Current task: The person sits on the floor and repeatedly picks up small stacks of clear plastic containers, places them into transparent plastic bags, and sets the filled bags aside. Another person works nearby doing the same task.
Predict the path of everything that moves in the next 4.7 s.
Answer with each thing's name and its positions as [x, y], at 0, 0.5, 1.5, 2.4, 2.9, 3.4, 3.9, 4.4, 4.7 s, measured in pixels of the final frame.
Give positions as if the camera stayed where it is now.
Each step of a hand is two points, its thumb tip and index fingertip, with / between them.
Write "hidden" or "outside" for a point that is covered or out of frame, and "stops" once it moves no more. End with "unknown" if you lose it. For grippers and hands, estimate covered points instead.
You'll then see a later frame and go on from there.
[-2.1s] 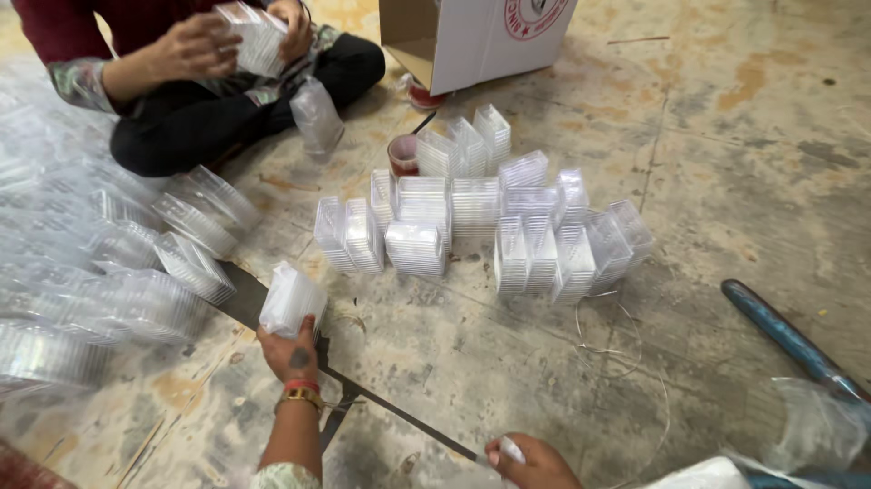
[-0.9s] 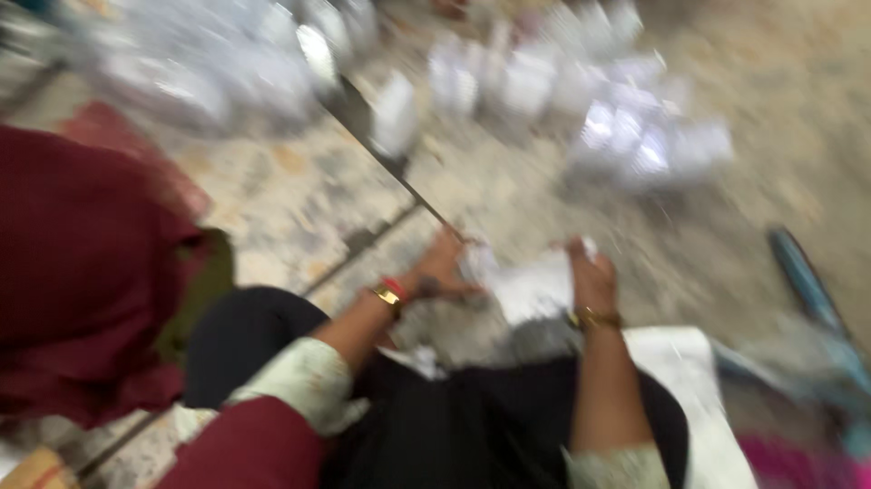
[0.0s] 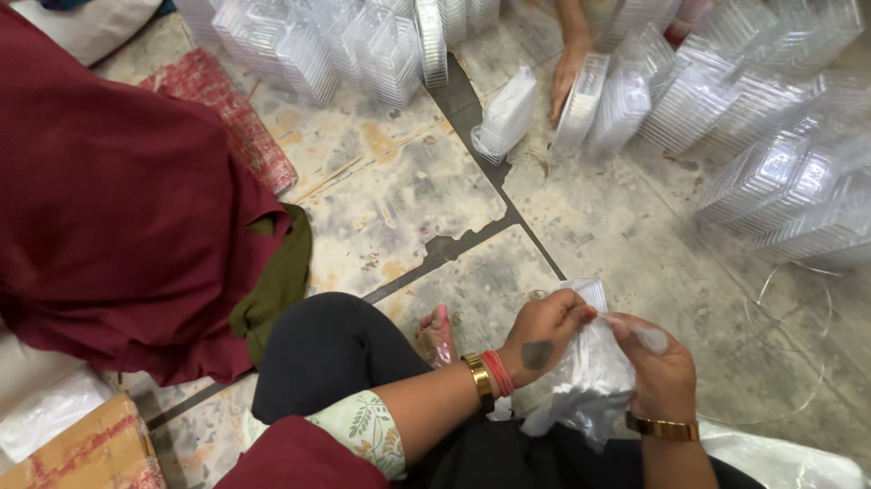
stack of clear plastic containers: [585, 296] [585, 296] [570, 322] [560, 325] [561, 308] [491, 113] [512, 114] stops
stack of clear plastic containers: [581, 103] [581, 103] [581, 103] [581, 103] [581, 103] [581, 103] [581, 103] [584, 222] [563, 318]
stack of clear plastic containers: [622, 110] [622, 110] [622, 110] [622, 110] [622, 110] [622, 110] [622, 110] [609, 240] [585, 309]
bunch of transparent plastic bags: [588, 378] [590, 435] [553, 389] [547, 392] [565, 383] [584, 386] [584, 409] [561, 386] [560, 375]
left hand: [587, 310]/[582, 316] [565, 294]/[569, 314] [542, 278]/[547, 263] [517, 285]/[520, 279] [532, 311]/[533, 274] [489, 143]/[457, 123] [654, 224]/[609, 175] [599, 235]/[598, 182] [543, 310]/[585, 275]
right hand: [623, 330]/[619, 321] [665, 412]/[641, 429] [602, 329]/[612, 312] [589, 333]/[592, 328] [573, 346]/[589, 342] [576, 361]/[576, 351] [583, 356]/[587, 345] [573, 321]/[588, 301] [574, 310]/[593, 276]

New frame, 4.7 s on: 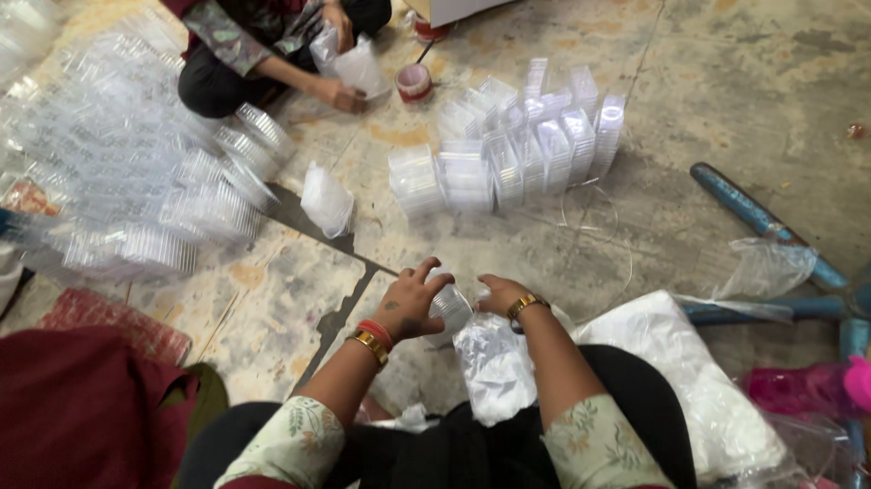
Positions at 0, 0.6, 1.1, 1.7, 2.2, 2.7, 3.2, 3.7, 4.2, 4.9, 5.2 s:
stack of clear plastic containers: [438, 318] [420, 332] [415, 326] [408, 319] [408, 319] [408, 319] [455, 339] [458, 329] [387, 319] [350, 210] [340, 208]
stack of clear plastic containers: [450, 302] [425, 291] stops
bunch of transparent plastic bags: [495, 367] [524, 369] [478, 371] [493, 369] [475, 398] [500, 407] [514, 389] [510, 379] [542, 375] [530, 366] [535, 369]
left hand: [439, 323]/[452, 278] [471, 344]/[441, 300] [446, 322]/[446, 316] [400, 313]/[409, 316] [372, 320]/[386, 352] [403, 370]/[402, 357] [430, 330]/[424, 321] [415, 331]/[412, 316] [391, 337]/[363, 324] [349, 234]/[333, 216] [379, 221]/[338, 235]
right hand: [471, 308]/[474, 275] [478, 299]/[485, 290] [468, 310]/[462, 300] [503, 300]/[491, 312] [559, 344]/[569, 368] [514, 358]/[519, 358] [484, 307]/[482, 304] [497, 312]/[504, 305] [521, 286]/[522, 283] [510, 301]/[518, 315] [509, 294]/[515, 302]

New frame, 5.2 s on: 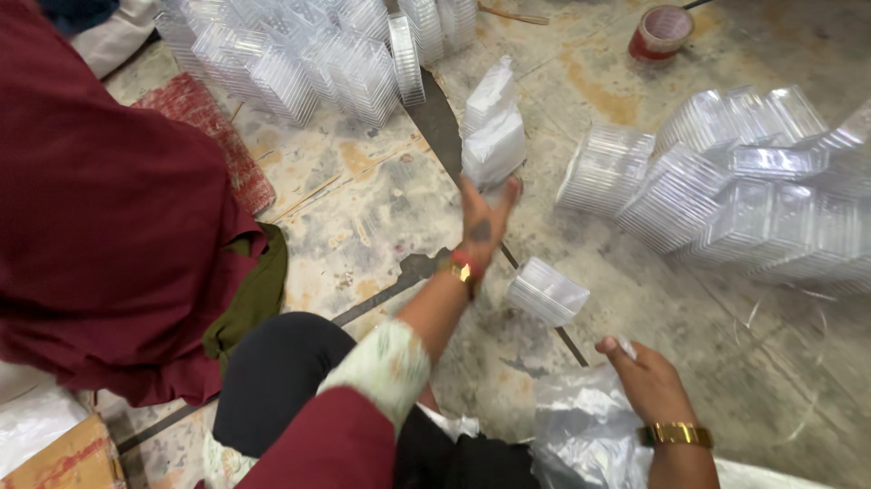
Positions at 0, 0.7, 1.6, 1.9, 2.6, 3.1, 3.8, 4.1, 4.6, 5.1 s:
stack of clear plastic containers: [548, 291] [509, 320] [517, 326] [517, 326] [517, 326] [543, 344] [533, 345] [546, 319] [538, 327] [533, 327]
bunch of transparent plastic bags: [588, 429] [549, 395] [524, 472] [557, 454] [539, 404] [569, 420] [542, 419] [548, 404] [536, 412] [539, 413]
left hand: [521, 183]/[464, 167] [512, 308]/[517, 268] [483, 308]/[493, 334] [519, 336]/[516, 364] [499, 305]/[510, 282] [511, 295]/[518, 283] [509, 294]/[511, 280] [512, 293]/[508, 277] [498, 307]/[494, 293] [505, 330]/[507, 272]
right hand: [609, 342]/[605, 348] [580, 312]/[571, 307] [564, 452]/[553, 472] [647, 471]/[656, 468] [568, 348]/[577, 304] [584, 332]/[588, 317] [582, 336]/[592, 337] [583, 332]/[587, 334] [570, 332]/[582, 337] [570, 330]/[583, 335]

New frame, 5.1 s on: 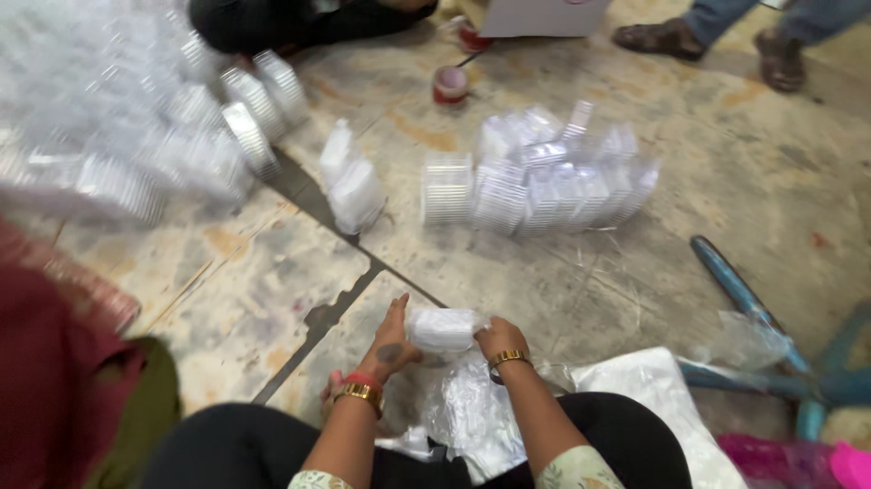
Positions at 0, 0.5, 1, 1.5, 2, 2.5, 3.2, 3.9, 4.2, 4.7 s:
stack of clear plastic containers: [441, 327] [381, 245] [363, 192] stops
stack of clear plastic containers: [446, 201] [446, 201] [446, 201] [449, 200] [453, 322] hidden hidden [453, 314] stops
bunch of transparent plastic bags: [476, 407] [478, 382] [466, 379] [466, 395] [468, 374] [470, 403] [474, 409] [464, 417] [478, 409] [512, 385]
left hand: [422, 348]/[405, 297] [375, 265]/[353, 251] [400, 233]/[349, 229] [433, 229]/[421, 196] [425, 344]/[432, 302] [450, 334]/[445, 305] [450, 332]/[445, 329] [412, 304]/[419, 315] [405, 292]/[410, 318] [459, 327]/[458, 323]
right hand: [473, 325]/[485, 326] [490, 294]/[484, 305] [466, 308]/[467, 332] [453, 322]/[460, 338] [489, 270]/[488, 297] [486, 294]/[465, 287] [479, 328]/[476, 323] [485, 340]/[479, 356] [517, 326]/[504, 348] [520, 340]/[520, 335]

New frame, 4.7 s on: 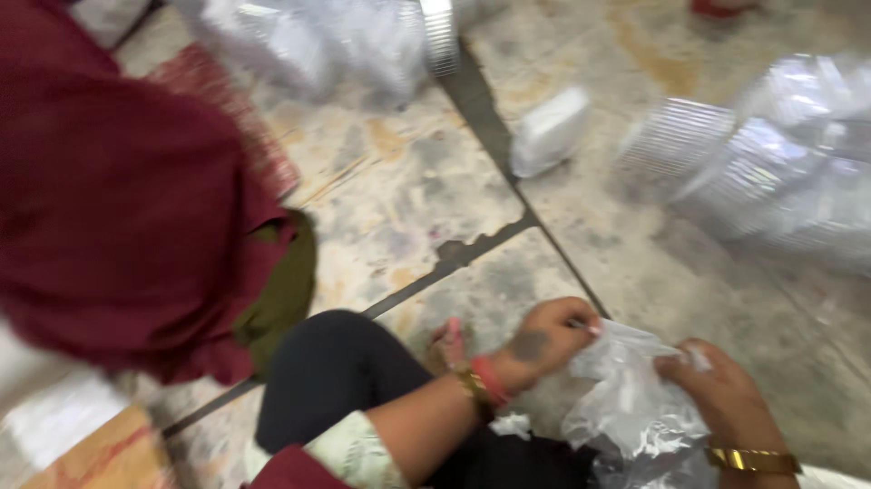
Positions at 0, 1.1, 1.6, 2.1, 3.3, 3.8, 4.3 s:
stack of clear plastic containers: [629, 350] [619, 349] [607, 331] [610, 331] [528, 144] [546, 136] [546, 136]
stack of clear plastic containers: [675, 141] [675, 141] [675, 141] [675, 141] [675, 141] [675, 141] [596, 286]
bunch of transparent plastic bags: [637, 414] [635, 445] [624, 433] [614, 423] [614, 383] [620, 391] [626, 377]
left hand: [603, 329]/[605, 324] [573, 304]/[568, 281] [564, 292]/[558, 280] [561, 286]/[557, 271] [516, 169]/[484, 139] [634, 156]/[634, 98] [550, 277]/[577, 252]
right hand: [665, 363]/[666, 355] [663, 347]/[655, 333] [629, 342]/[633, 347] [620, 344]/[642, 326] [649, 322]/[654, 318] [665, 317]/[641, 332] [716, 291]/[654, 296]

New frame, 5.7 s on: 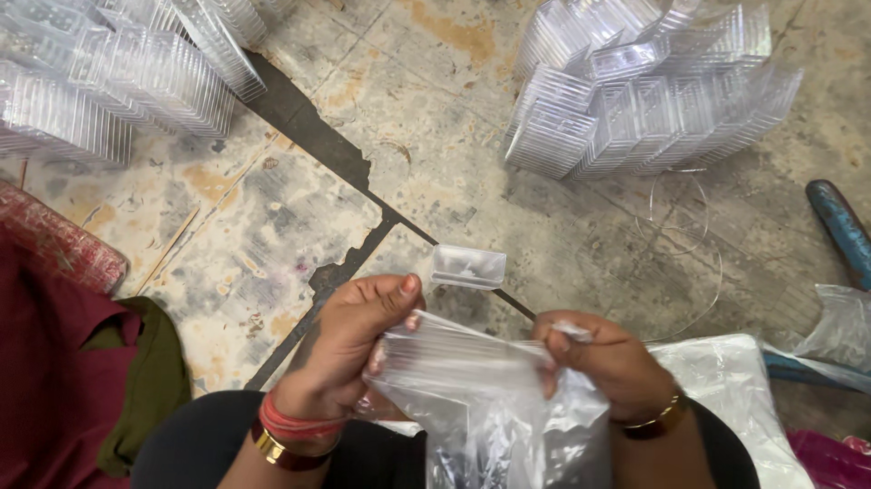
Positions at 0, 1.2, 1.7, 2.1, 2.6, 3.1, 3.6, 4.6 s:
stack of clear plastic containers: [468, 266] [482, 263] [469, 260] [412, 170] [345, 100] stops
stack of clear plastic containers: [548, 139] [548, 139] [548, 139] [548, 139] [548, 139] [540, 152] [445, 256] [473, 258]
bunch of transparent plastic bags: [497, 414] [517, 344] [508, 337] [565, 373] [513, 343] [507, 334] [521, 328] [500, 367]
left hand: [405, 276]/[403, 320] [436, 244]/[429, 235] [449, 279]/[444, 225] [384, 169]/[391, 157] [428, 142]/[366, 134] [521, 183]/[498, 137] [432, 275]/[422, 234] [436, 245]/[449, 259]
right hand: [553, 335]/[544, 364] [516, 264]/[525, 257] [503, 256]/[516, 248] [568, 269]/[570, 268] [515, 279]/[514, 284] [537, 246]/[516, 258] [559, 220]/[532, 239] [562, 289]/[553, 303]

